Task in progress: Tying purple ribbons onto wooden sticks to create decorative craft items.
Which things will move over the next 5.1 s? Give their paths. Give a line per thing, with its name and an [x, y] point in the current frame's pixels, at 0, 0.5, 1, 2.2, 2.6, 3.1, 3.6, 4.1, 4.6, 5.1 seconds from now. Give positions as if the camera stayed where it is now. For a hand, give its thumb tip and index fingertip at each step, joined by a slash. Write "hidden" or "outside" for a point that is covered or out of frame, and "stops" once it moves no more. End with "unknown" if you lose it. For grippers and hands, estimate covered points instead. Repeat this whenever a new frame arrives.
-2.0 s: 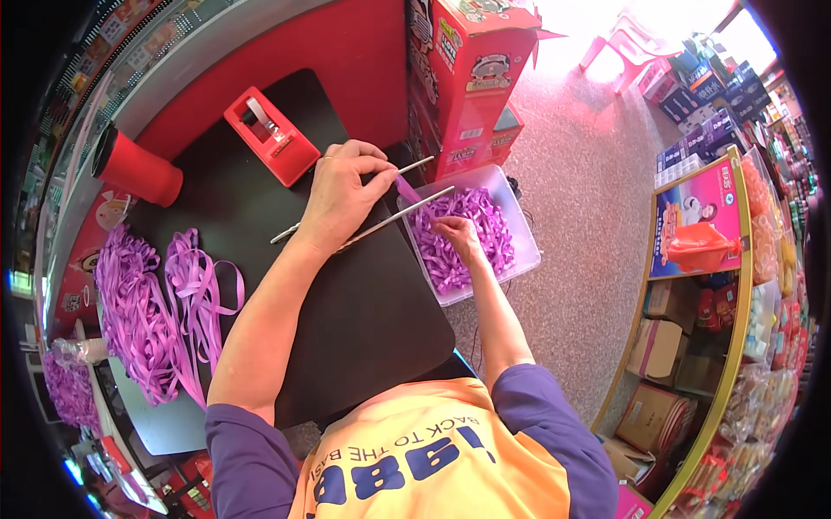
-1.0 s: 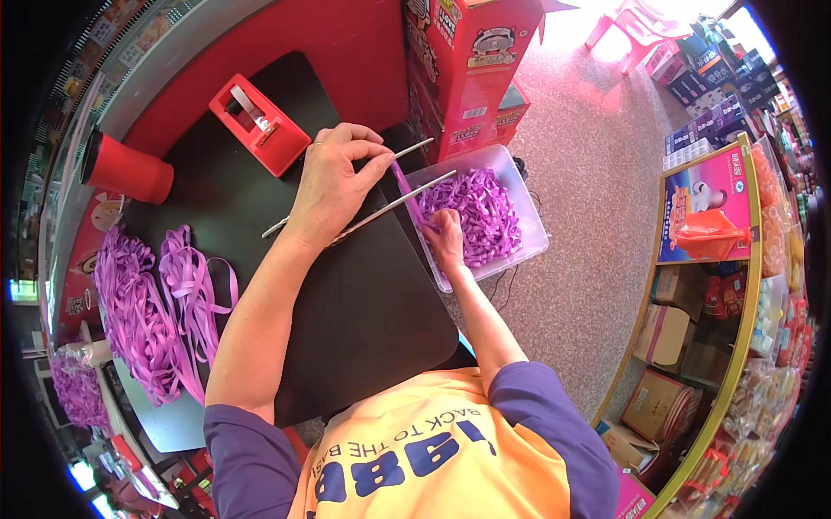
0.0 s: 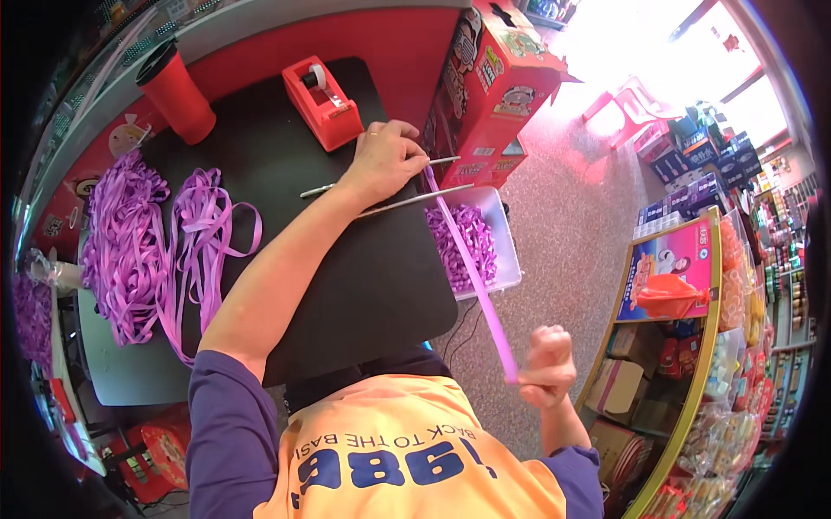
purple ribbon strip: [470, 266] [435, 104] [434, 196] [429, 156] [434, 185] [435, 184] [431, 179] [435, 179] stops
left hand: [422, 160]/[416, 159] [418, 176]/[421, 170] [415, 176]/[421, 166] [414, 176]/[415, 168] [415, 175]/[417, 167] [414, 169]/[423, 156] [453, 186]/[478, 196] [438, 187]/[450, 185] [453, 190]/[474, 180] [452, 188]/[468, 179]
right hand: [511, 398]/[510, 376] [473, 5]/[430, 14] [403, 158]/[395, 155] [465, 89]/[421, 111] [446, 166]/[434, 166] [477, 180]/[449, 200] [477, 170]/[446, 195] [466, 137]/[461, 133] [347, 85]/[358, 96] [356, 82]/[363, 89]

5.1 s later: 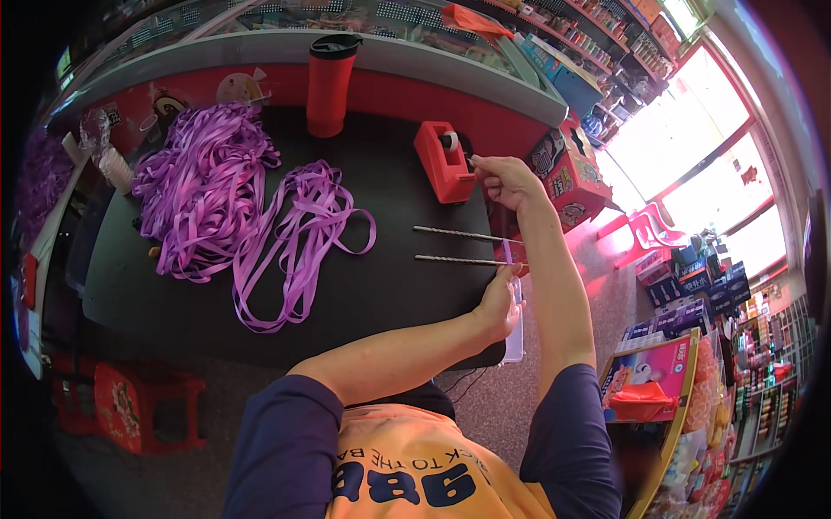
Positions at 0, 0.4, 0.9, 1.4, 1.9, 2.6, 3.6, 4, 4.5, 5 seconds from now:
piece of clear tape: hidden [468, 183] [470, 214] [530, 272] [529, 271] [511, 253] [510, 257] [509, 259] hidden hidden
left hand: [518, 262]/[523, 260] [517, 264]/[526, 261] [517, 266]/[530, 267] [529, 279]/[519, 266] [533, 283]/[520, 265] [531, 290]/[516, 261] [528, 294]/[518, 266] [528, 294]/[517, 266] [526, 295]/[518, 266] [522, 303]/[514, 263]
right hand: [475, 157]/[476, 164] [473, 183]/[475, 191] [474, 203]/[480, 209] [537, 260]/[530, 278] [542, 274]/[540, 267] [515, 249]/[513, 252] [508, 252]/[491, 254] [510, 259]/[487, 256] [507, 248]/[501, 255] [521, 247]/[506, 258]

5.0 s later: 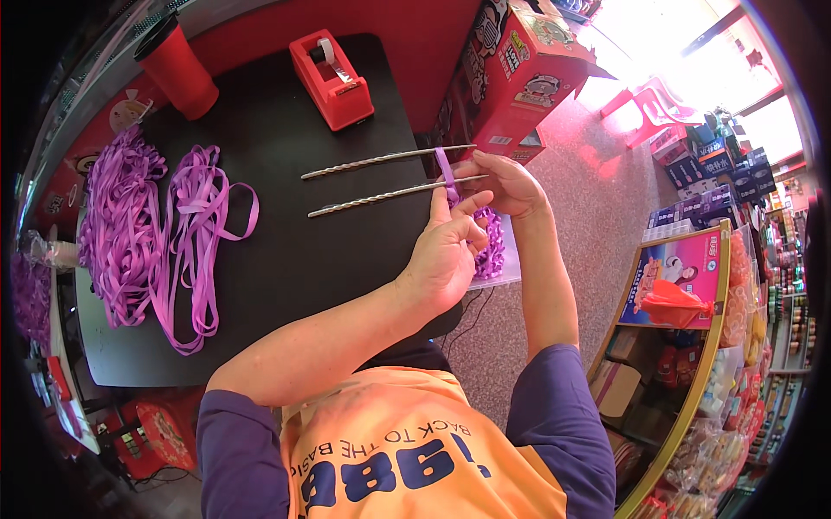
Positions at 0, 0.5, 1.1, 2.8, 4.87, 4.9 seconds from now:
left hand: [479, 233]/[463, 176] [476, 226]/[468, 177] [471, 221]/[470, 181] [476, 225]/[474, 185] [435, 239]/[426, 175] [436, 240]/[424, 174]
right hand: [476, 149]/[459, 167] [467, 155]/[458, 162] [473, 152]/[463, 161] [488, 158]/[483, 169] [443, 157]/[438, 153] [450, 157]/[445, 153]

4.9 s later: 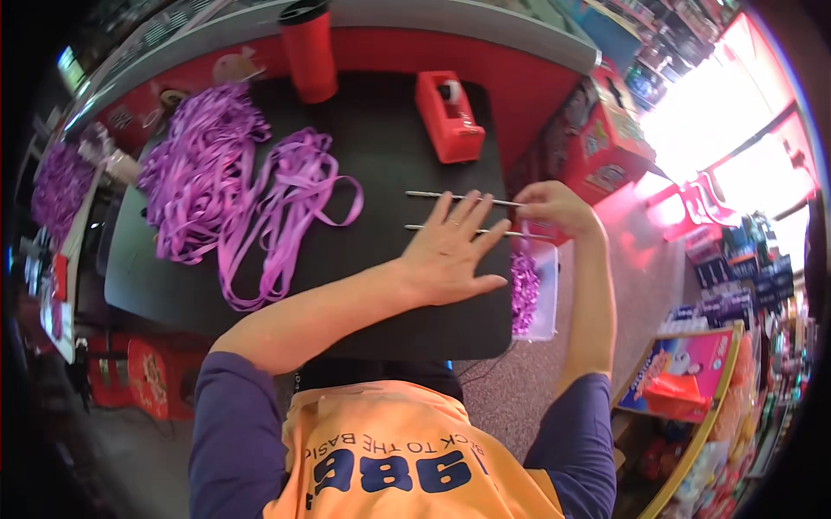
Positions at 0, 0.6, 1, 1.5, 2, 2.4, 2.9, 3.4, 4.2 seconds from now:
purple ribbon strip: hidden hidden hidden [267, 196] [262, 174] [427, 226] [493, 288] [481, 234] [514, 284]
left hand: [498, 276]/[501, 219] [494, 275]/[496, 215] [502, 281]/[510, 250] [518, 282]/[519, 265] [515, 278]/[513, 270] [509, 236]/[504, 235] [497, 307]/[501, 292] [358, 214]/[375, 182] [418, 205]/[423, 217]
right hand: [518, 210]/[513, 206] [546, 243]/[551, 245] [583, 187]/[578, 176] [282, 205]/[277, 193] [280, 130]/[280, 133] [611, 93]/[584, 102] [647, 257]/[631, 255] [631, 309]/[622, 302] [664, 354]/[664, 347]

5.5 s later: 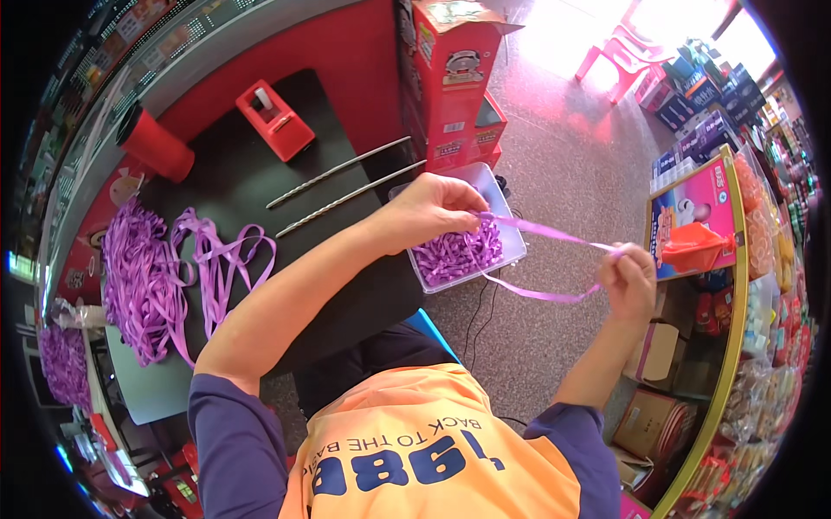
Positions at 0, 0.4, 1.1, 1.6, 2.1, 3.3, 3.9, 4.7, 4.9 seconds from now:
purple ribbon strip: [552, 235] [492, 213] [398, 151] [385, 165] [386, 171] [394, 206] [425, 233] [361, 91] [367, 122]
left hand: [479, 225]/[487, 216] [482, 212]/[490, 196] [370, 137]/[369, 131] [376, 152]/[372, 148] [378, 153]/[374, 150] [375, 151]/[370, 149] [379, 146]/[376, 147] [378, 161]/[382, 157] [377, 161]/[379, 157]
right hand: [612, 263]/[602, 256] [506, 215]/[497, 206] [411, 158]/[409, 153] [396, 171]/[393, 165] [391, 159]/[386, 151] [415, 253]/[414, 247] [480, 332]/[478, 324] outside/[318, 17] [356, 48]/[343, 65]

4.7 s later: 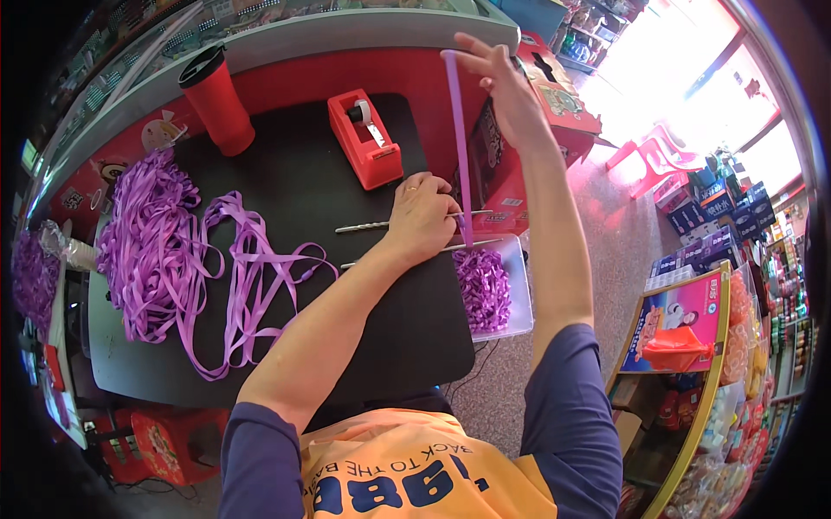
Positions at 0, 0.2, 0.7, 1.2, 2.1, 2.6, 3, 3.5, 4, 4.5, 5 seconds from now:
purple ribbon strip: [461, 149] [442, 174] [460, 230] [478, 276] [459, 228] [464, 223] [456, 223] [466, 225] stops
left hand: [446, 218]/[449, 214] [445, 218]/[447, 213] [443, 217]/[451, 208] [443, 215]/[452, 207] [444, 218]/[445, 209] [473, 246]/[478, 244] [464, 231]/[481, 236] [469, 235]/[477, 233] [476, 237]/[496, 227] [473, 237]/[481, 233] [473, 239]/[494, 225]
right hand: [491, 52]/[447, 56] [453, 95]/[429, 103] [460, 285]/[447, 281] [542, 333]/[499, 326] [475, 253]/[463, 247] [502, 232]/[477, 245] [500, 226]/[476, 246] [409, 117]/[408, 120] [381, 116]/[390, 124] [395, 144]/[402, 152] [394, 153]/[401, 160]

